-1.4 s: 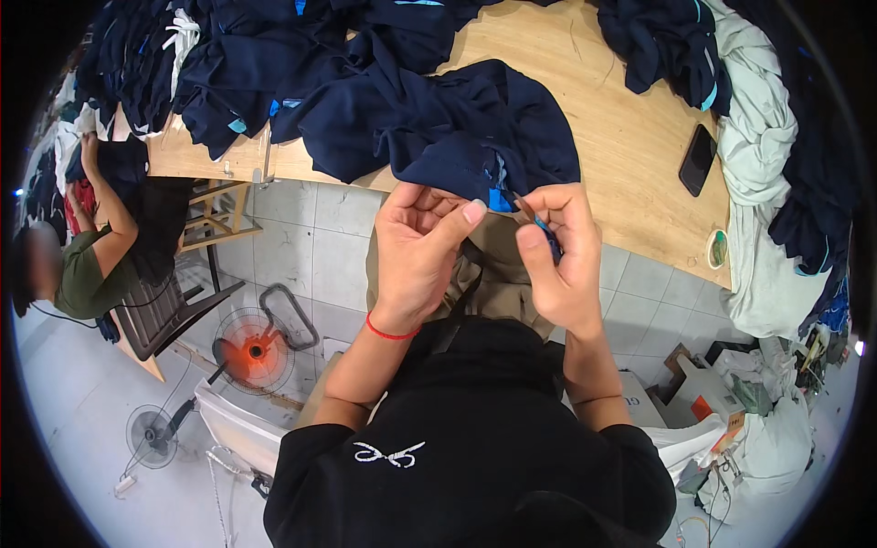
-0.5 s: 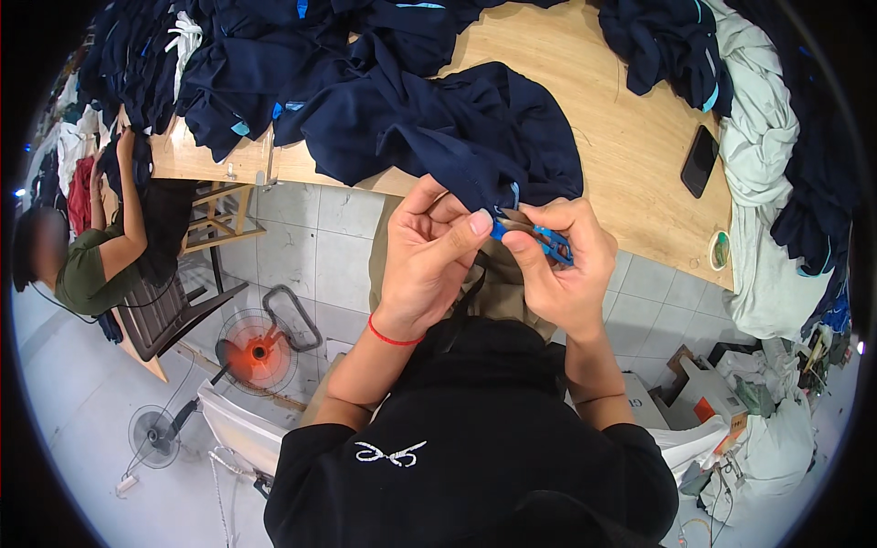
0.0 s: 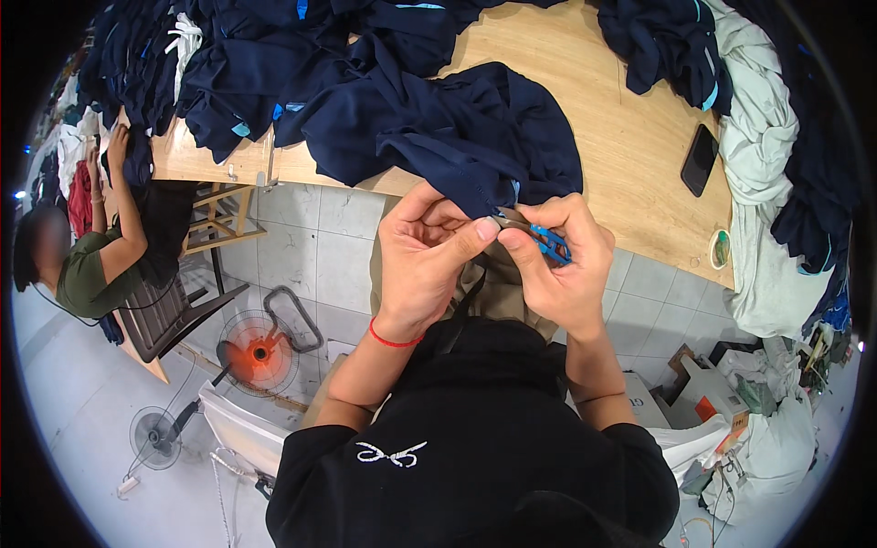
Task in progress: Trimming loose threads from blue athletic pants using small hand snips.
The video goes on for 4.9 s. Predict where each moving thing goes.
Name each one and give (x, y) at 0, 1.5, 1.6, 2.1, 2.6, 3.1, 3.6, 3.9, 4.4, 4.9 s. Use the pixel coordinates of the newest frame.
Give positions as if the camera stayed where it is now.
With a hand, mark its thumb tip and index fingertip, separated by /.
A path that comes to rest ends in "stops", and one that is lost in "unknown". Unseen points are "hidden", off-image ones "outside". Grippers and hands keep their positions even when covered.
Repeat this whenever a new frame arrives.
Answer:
blue-handled thread snips: (536, 233) (533, 236) (530, 228) (549, 236) (590, 234) (613, 223) (594, 182) (557, 113) (659, 198) (639, 128)
navy athletic shorts with blue stripes: (441, 134) (440, 137) (439, 137) (438, 138) (441, 138) (441, 138) (426, 143) (427, 138) (469, 129) (471, 131)
left hand: (488, 229)/(473, 178) (486, 226)/(472, 185) (486, 226)/(472, 184) (487, 227)/(474, 185) (484, 224)/(465, 170) (461, 223)/(446, 173) (335, 208)/(326, 188) (405, 169)/(390, 160) (303, 140)/(292, 136) (443, 180)/(426, 153)
right hand: (498, 232)/(525, 219) (503, 227)/(521, 228) (508, 225)/(524, 226) (502, 231)/(523, 215) (547, 207)/(557, 216) (585, 190)/(581, 196) (576, 160)/(577, 153) (545, 104)/(556, 103) (648, 183)/(645, 186) (620, 102)/(630, 92)

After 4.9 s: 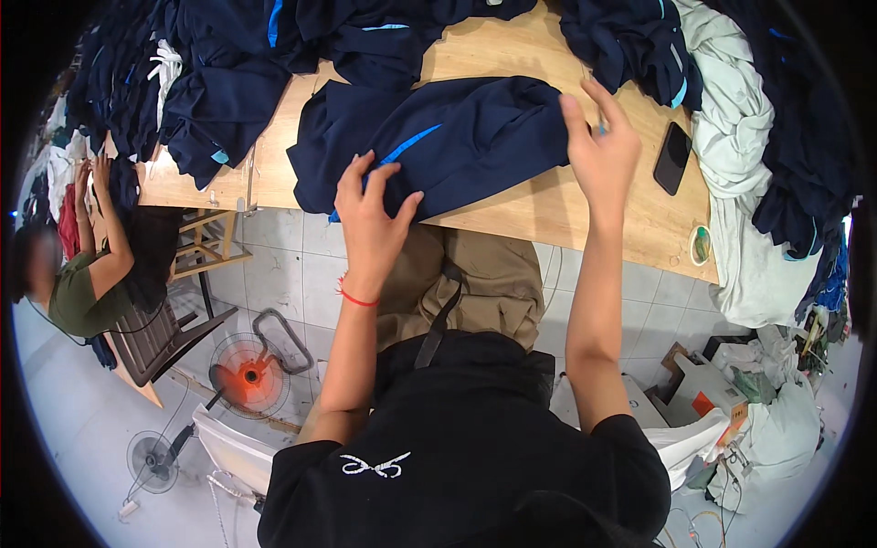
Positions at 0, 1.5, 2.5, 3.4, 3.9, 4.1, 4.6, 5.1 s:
blue-handled thread snips: (600, 127) (606, 228) (598, 200) (620, 212) (586, 156) (630, 181) (633, 219) (670, 212)
navy athletic shorts with blue stripes: (432, 144) (437, 161) (427, 169) (449, 118) (458, 116) (457, 124) (447, 149) (429, 182)
left hand: (409, 194)/(391, 168) (503, 224)/(502, 212) (388, 182)/(375, 162) (395, 207)/(373, 196) (400, 204)/(399, 183) (346, 194)/(342, 181) (303, 192)/(324, 180) (278, 203)/(285, 207)
right hand: (579, 102)/(590, 92) (567, 220)/(589, 226) (573, 198)/(579, 184) (604, 189)/(598, 182) (566, 147)/(587, 129) (600, 169)/(605, 156) (630, 201)/(617, 182) (652, 209)/(641, 180)

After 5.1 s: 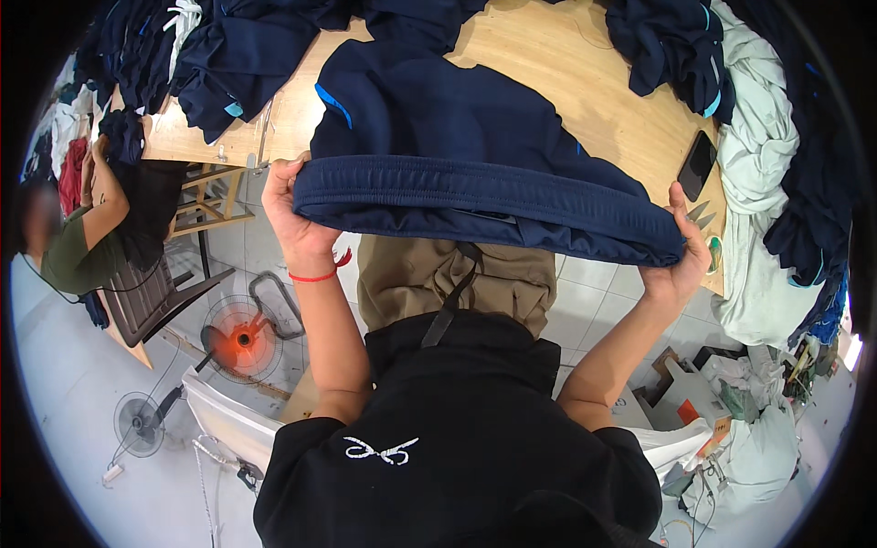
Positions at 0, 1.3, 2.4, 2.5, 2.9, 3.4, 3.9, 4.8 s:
blue-handled thread snips: (695, 219) (671, 234) (654, 209) (651, 209) (472, 186) (631, 179) (611, 180) (763, 342)
navy athletic shorts with blue stripes: (466, 153) (477, 141) (466, 137) (466, 136) (464, 129) (486, 141) (478, 143) (616, 128)
left hand: (295, 161)/(303, 165) (295, 158)/(336, 122) (374, 142)/(387, 104) (372, 145)/(388, 106) (354, 149)/(387, 112) (347, 146)/(383, 110) (385, 139)/(397, 119) (239, 125)/(167, 76)
right hand: (678, 214)/(670, 183) (686, 214)/(674, 182) (629, 185)/(632, 175) (624, 175)/(627, 165) (482, 183)/(485, 178) (617, 156)/(608, 166) (578, 164)/(584, 165) (787, 269)/(805, 267)

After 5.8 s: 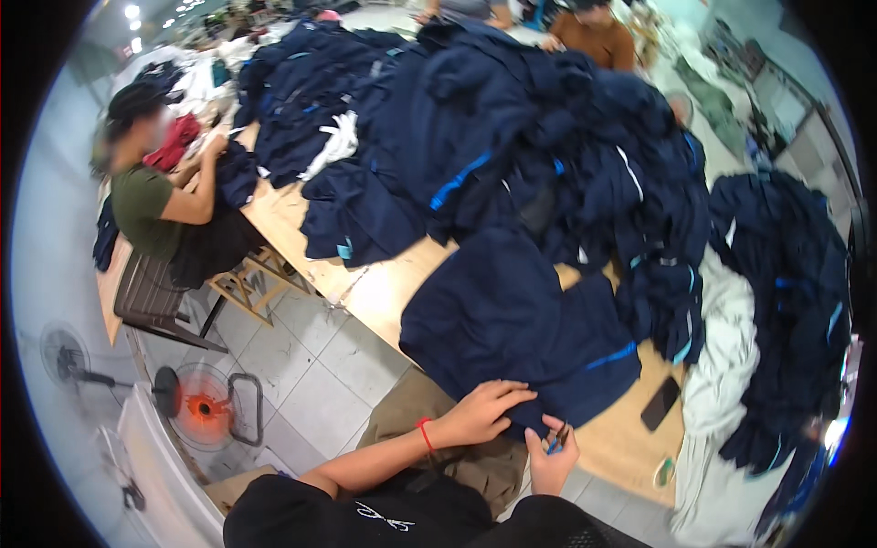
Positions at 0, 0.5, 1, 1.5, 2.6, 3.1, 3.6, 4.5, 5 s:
blue-handled thread snips: (558, 440) (566, 410) (587, 401) (650, 416) (552, 400) (601, 414) (616, 499) (636, 457) (647, 428)
navy athletic shorts with blue stripes: (514, 329) (500, 306) (502, 313) (525, 317) (532, 334) stops
left hand: (504, 417)/(533, 392) (418, 318)/(419, 289) (458, 342)/(435, 311) (493, 363)/(499, 332) (471, 385)/(470, 366) (460, 369)/(469, 354) (443, 354)/(447, 344) (548, 416)/(560, 386) outside/(517, 545)
right hand: (528, 433)/(545, 421) (551, 402)/(554, 396) (570, 394)/(584, 386) (632, 402)/(639, 399) (541, 385)/(547, 381) (595, 399)/(595, 403) (612, 491)/(611, 493) (608, 539)/(608, 542) (645, 415)/(648, 408)

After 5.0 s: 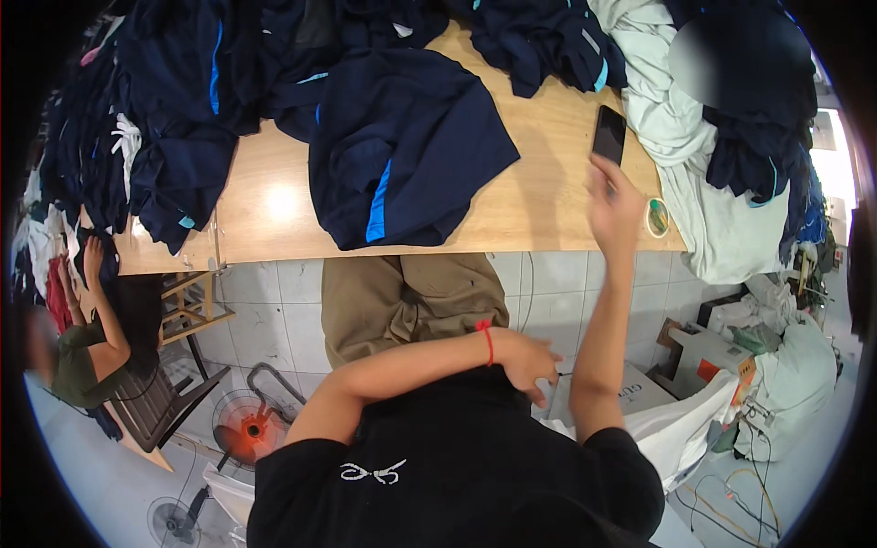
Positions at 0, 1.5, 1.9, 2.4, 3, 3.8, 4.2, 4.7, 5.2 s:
blue-handled thread snips: (608, 188) (586, 116) (666, 268) (532, 150) (577, 186) (579, 205) (585, 202) (563, 214) (473, 251)
navy athletic shorts with blue stripes: (404, 148) (411, 147) (406, 141) (392, 154) (385, 199) (363, 213) (362, 212) (357, 196) (366, 195)
left hand: (546, 393)/(544, 374) (452, 119)/(434, 86) (329, 180)/(334, 158) (387, 240)/(375, 226) (286, 243)/(295, 260) (330, 277)/(355, 266) (326, 299)/(359, 256) (252, 281)/(284, 205) (334, 269)/(289, 217)
right hand: (597, 173)/(597, 163) (584, 86)/(576, 98) (657, 250)/(674, 240) (516, 156)/(518, 139) (570, 189)/(562, 199) (577, 184)/(566, 187) (584, 177)/(567, 178) (563, 186)/(557, 187) (447, 255)/(435, 237)

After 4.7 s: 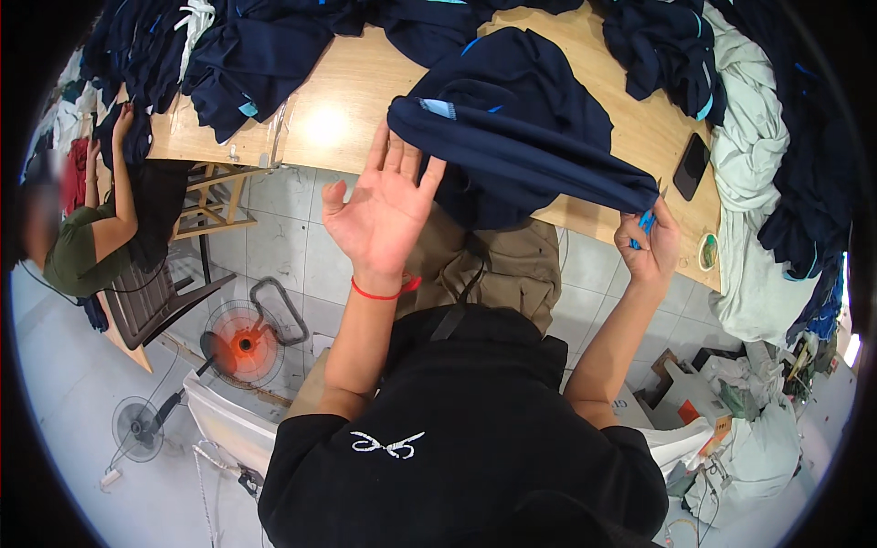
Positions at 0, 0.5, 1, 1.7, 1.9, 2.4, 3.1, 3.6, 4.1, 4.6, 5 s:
blue-handled thread snips: (648, 219) (568, 225) (561, 198) (615, 232) (614, 219) (619, 185) (618, 120) (522, 259) (605, 224) (570, 174) (550, 169)
navy athletic shorts with blue stripes: (510, 130) (514, 132) (523, 123) (538, 135) (531, 133) (515, 136) (515, 134) (507, 144) (513, 148) (471, 153) (458, 151)
left hand: (333, 185)/(390, 114) (429, 198)/(394, 128) (464, 197)/(460, 167) (477, 156)/(472, 137) (451, 161)/(444, 140) (402, 181)/(390, 163) (419, 173)/(413, 153) (480, 170)/(461, 136) (478, 171)/(473, 166) (389, 185)/(392, 176) (377, 194)/(378, 193)
right hand: (655, 193)/(652, 193) (543, 220)/(534, 199) (535, 201)/(520, 194) (594, 221)/(593, 218) (591, 211)/(591, 206) (598, 182)/(596, 172) (591, 113)/(593, 111) (513, 254)/(499, 245) (589, 207)/(582, 198) (549, 165)/(557, 146) (532, 157)/(538, 147)

